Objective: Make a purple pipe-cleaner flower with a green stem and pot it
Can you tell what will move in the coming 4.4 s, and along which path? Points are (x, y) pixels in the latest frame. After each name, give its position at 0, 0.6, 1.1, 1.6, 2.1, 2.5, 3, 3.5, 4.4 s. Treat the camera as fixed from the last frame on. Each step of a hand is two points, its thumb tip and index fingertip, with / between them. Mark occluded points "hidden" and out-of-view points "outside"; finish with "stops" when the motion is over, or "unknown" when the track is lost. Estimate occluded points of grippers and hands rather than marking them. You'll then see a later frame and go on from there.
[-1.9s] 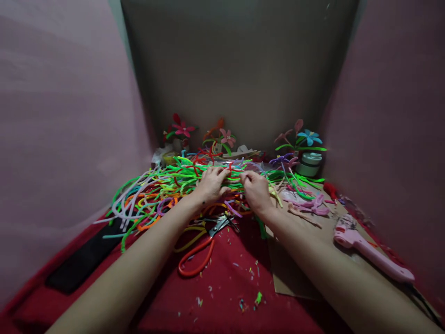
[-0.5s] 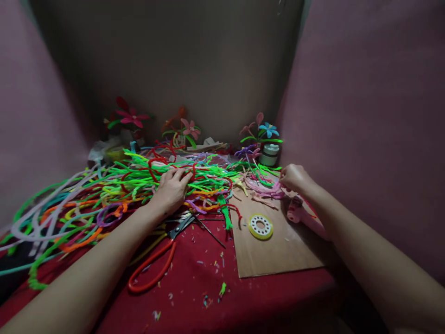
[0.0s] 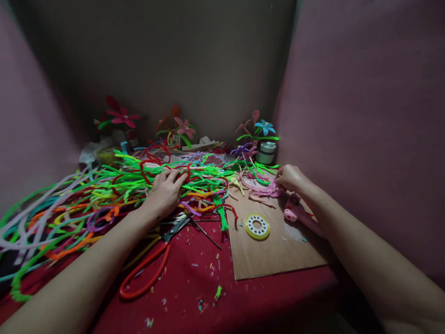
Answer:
pale pink pipe cleaner: (257, 173) (220, 156) (167, 176) (149, 198) (159, 204) (173, 208) stops
bunch of green and multicolored pipe cleaners: (141, 186) (141, 186) (141, 186) (141, 186) (141, 186) (141, 186) (141, 186) (144, 184) (162, 173)
left hand: (182, 187)/(188, 175) (192, 180)/(192, 167) (140, 167)/(140, 167) (125, 189)/(126, 191) (134, 196)/(128, 198) (133, 198)/(128, 191) (188, 211)/(188, 186) (183, 193)/(186, 170) (173, 173)/(175, 168)
right hand: (277, 184)/(275, 185) (259, 159)/(258, 162) (213, 170)/(210, 180) (202, 191)/(197, 205) (203, 198)/(202, 206) (222, 176)/(219, 175) (214, 177)/(214, 178) (214, 170)/(209, 171) (204, 207)/(197, 210)

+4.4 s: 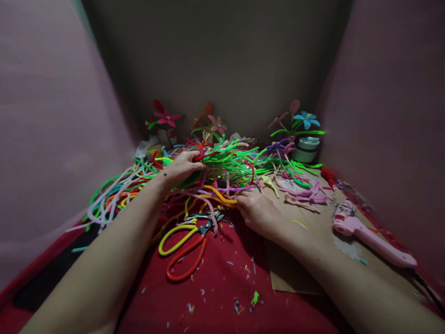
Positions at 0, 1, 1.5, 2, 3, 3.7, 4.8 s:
pale pink pipe cleaner: (227, 176) (227, 176) (227, 176) (229, 173) (301, 192) (298, 139) (225, 187)
bunch of green and multicolored pipe cleaners: (198, 167) (199, 167) (199, 167) (199, 169) (200, 172) (199, 174) (182, 178)
right hand: (238, 204)/(231, 206) (238, 208)/(233, 212) (249, 196)/(236, 194) (227, 177)/(227, 178) (329, 185)/(327, 186) (337, 140)/(336, 145) (262, 175)/(259, 176)

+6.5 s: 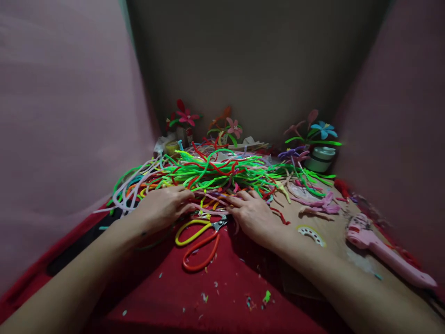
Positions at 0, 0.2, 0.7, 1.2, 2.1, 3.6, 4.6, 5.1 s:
bunch of green and multicolored pipe cleaners: (205, 173) (212, 171) (218, 170) (222, 176) (210, 181) (202, 182) (212, 188) (218, 189)
right hand: (231, 214)/(225, 210) (232, 214)/(228, 209) (234, 214)/(228, 204) (233, 216)/(227, 209) (234, 213)/(224, 199) (217, 192)/(205, 176) (216, 201)/(213, 191) (216, 202)/(212, 188)

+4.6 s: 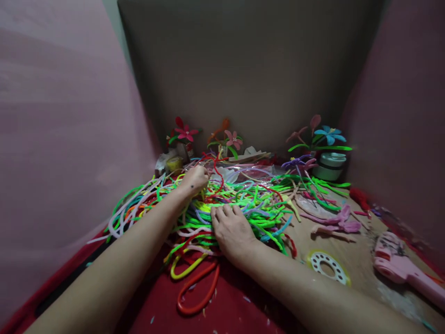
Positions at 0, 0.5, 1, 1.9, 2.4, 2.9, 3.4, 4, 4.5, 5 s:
bunch of green and multicolored pipe cleaners: (212, 208) (219, 208) (218, 211) (212, 208) (212, 216) (210, 218) (209, 220) (208, 216) (207, 215) (204, 219)
left hand: (211, 178)/(211, 183) (224, 172)/(223, 177) (224, 175)/(224, 178) (214, 212)/(221, 216) (212, 186)/(218, 178) (215, 184)/(212, 187) (213, 208)/(214, 211) (207, 200)/(211, 198) (196, 227)/(211, 227) (192, 206)/(200, 208)
right hand: (216, 224)/(213, 212) (216, 225)/(212, 208) (216, 229)/(211, 210) (217, 224)/(215, 205) (214, 232)/(208, 212) (214, 232)/(208, 213) (205, 240)/(206, 218) (204, 237)/(206, 216) (217, 230)/(211, 212) (210, 236)/(205, 214)

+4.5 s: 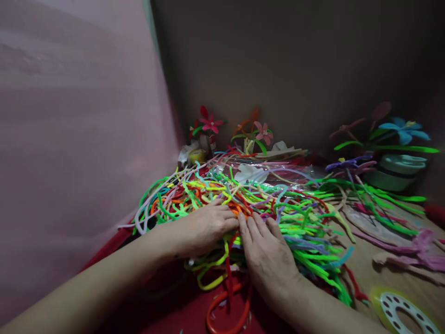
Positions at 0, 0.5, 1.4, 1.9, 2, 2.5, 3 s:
bunch of green and multicolored pipe cleaners: (236, 218) (233, 223) stops
left hand: (225, 231)/(242, 233) (222, 208)/(230, 210) (225, 184)/(225, 184) unknown
right hand: (249, 237)/(241, 216) (239, 242)/(234, 216) stops

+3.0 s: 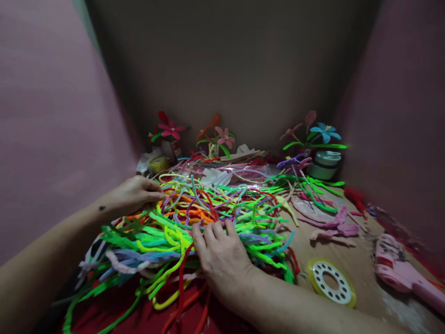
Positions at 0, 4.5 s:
bunch of green and multicolored pipe cleaners: (191, 232) (182, 221)
right hand: (199, 249)/(194, 225) (204, 232)/(199, 207)

